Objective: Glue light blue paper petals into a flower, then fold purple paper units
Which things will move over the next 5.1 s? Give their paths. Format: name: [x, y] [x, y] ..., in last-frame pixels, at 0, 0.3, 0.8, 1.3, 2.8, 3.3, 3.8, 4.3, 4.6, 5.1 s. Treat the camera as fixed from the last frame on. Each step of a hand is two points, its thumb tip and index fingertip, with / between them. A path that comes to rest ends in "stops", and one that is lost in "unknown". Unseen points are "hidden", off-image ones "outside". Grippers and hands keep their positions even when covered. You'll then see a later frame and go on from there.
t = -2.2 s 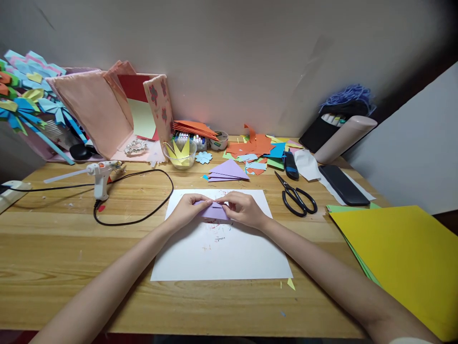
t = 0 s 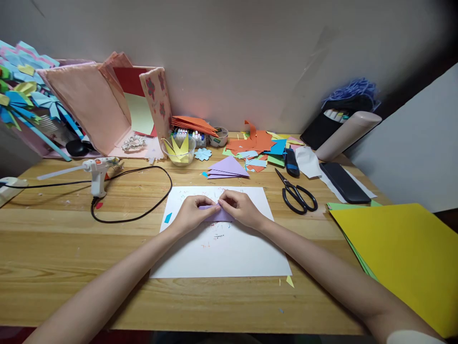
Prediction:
left hand: [219, 206]/[217, 209] [218, 209]/[218, 211] [218, 208]/[216, 211] [208, 202]/[218, 202] [215, 202]/[214, 206] [218, 205]/[215, 207] [216, 202]/[214, 208] [215, 200]/[215, 207] [218, 204]/[216, 207] [216, 204]/[214, 207]

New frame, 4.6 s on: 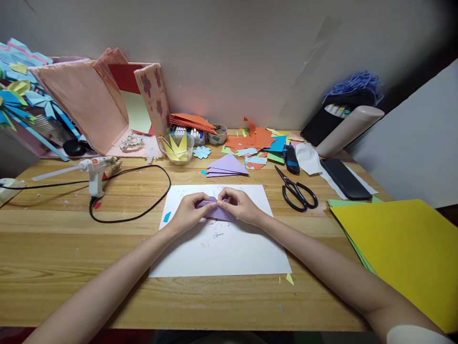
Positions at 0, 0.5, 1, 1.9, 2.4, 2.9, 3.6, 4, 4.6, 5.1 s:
left hand: [216, 203]/[215, 206] [214, 202]/[213, 205] [213, 200]/[209, 193] [212, 200]/[212, 201] [214, 199]/[207, 193] [215, 202]/[209, 194] [213, 198]/[205, 189] [215, 201]/[207, 191] [212, 199]/[212, 195] [210, 199]/[211, 200]

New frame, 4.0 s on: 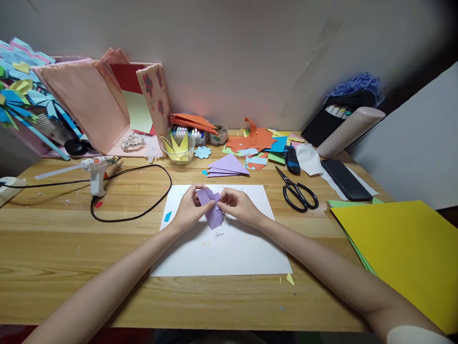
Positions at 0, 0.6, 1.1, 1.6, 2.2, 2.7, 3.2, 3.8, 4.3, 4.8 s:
left hand: [217, 201]/[208, 191] [213, 199]/[213, 195] [211, 198]/[212, 199] [212, 199]/[210, 194] [217, 203]/[211, 191] [212, 196]/[209, 193] [217, 203]/[217, 206] stops

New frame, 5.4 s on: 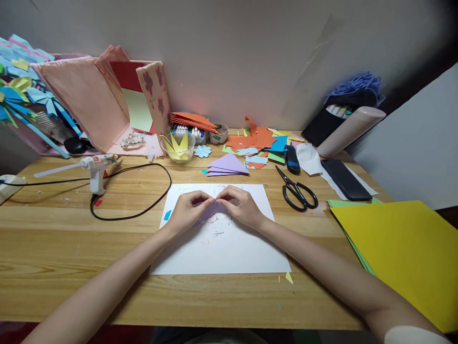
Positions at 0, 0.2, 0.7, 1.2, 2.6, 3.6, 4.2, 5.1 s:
right hand: [219, 200]/[217, 201] [219, 198]/[219, 200] [219, 202]/[217, 204] [219, 202]/[218, 203] [219, 205]/[215, 203] [220, 206]/[222, 209] [216, 202]/[217, 202] [216, 203]/[218, 205]

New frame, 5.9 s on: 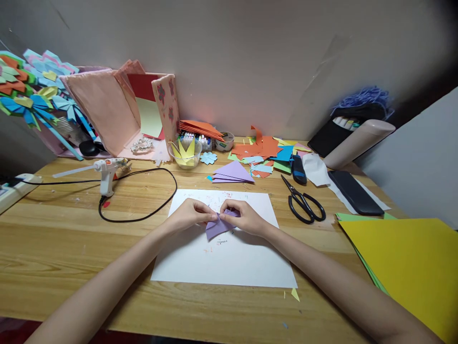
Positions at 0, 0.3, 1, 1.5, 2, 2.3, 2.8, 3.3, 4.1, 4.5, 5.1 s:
left hand: [219, 218]/[216, 220] [219, 223]/[216, 223] [219, 220]/[217, 223] [218, 220]/[217, 223] [219, 212]/[216, 203] [222, 215]/[217, 204] [223, 216]/[219, 220] [221, 213]/[215, 217] [224, 213]/[221, 219] [220, 207]/[219, 216] [216, 201]/[216, 211]
right hand: [221, 216]/[223, 218] [221, 219]/[222, 221] [221, 220]/[222, 222] [221, 221]/[221, 222] [222, 213]/[224, 215] [222, 213]/[221, 213] [223, 210]/[223, 214] [224, 206]/[221, 209] [225, 206]/[222, 204] [228, 209]/[218, 205] [229, 208]/[218, 198]

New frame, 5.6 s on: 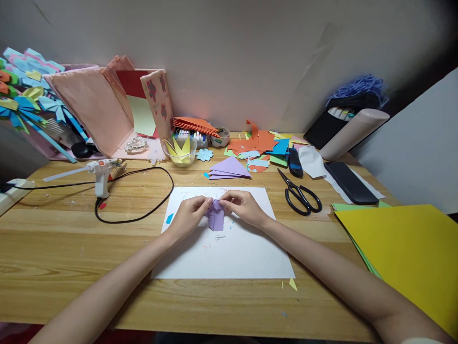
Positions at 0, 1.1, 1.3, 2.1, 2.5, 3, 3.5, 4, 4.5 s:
folded purple paper unit: [215, 215] [214, 219] [215, 220] [211, 218] [211, 214] [217, 212] [217, 202] [216, 207] [216, 211]
left hand: [213, 201]/[215, 211] [218, 208]/[215, 211] [218, 206]/[216, 210] [219, 211]/[215, 201] [217, 206]/[214, 198] [219, 210]/[217, 207] [219, 205]/[212, 208] stops
right hand: [221, 202]/[219, 205] [220, 207]/[221, 211] [219, 207]/[222, 211] [219, 207]/[223, 213] [216, 213]/[223, 218] [221, 201]/[222, 206] [222, 198]/[221, 196] [225, 203]/[213, 197] [221, 207]/[213, 200]

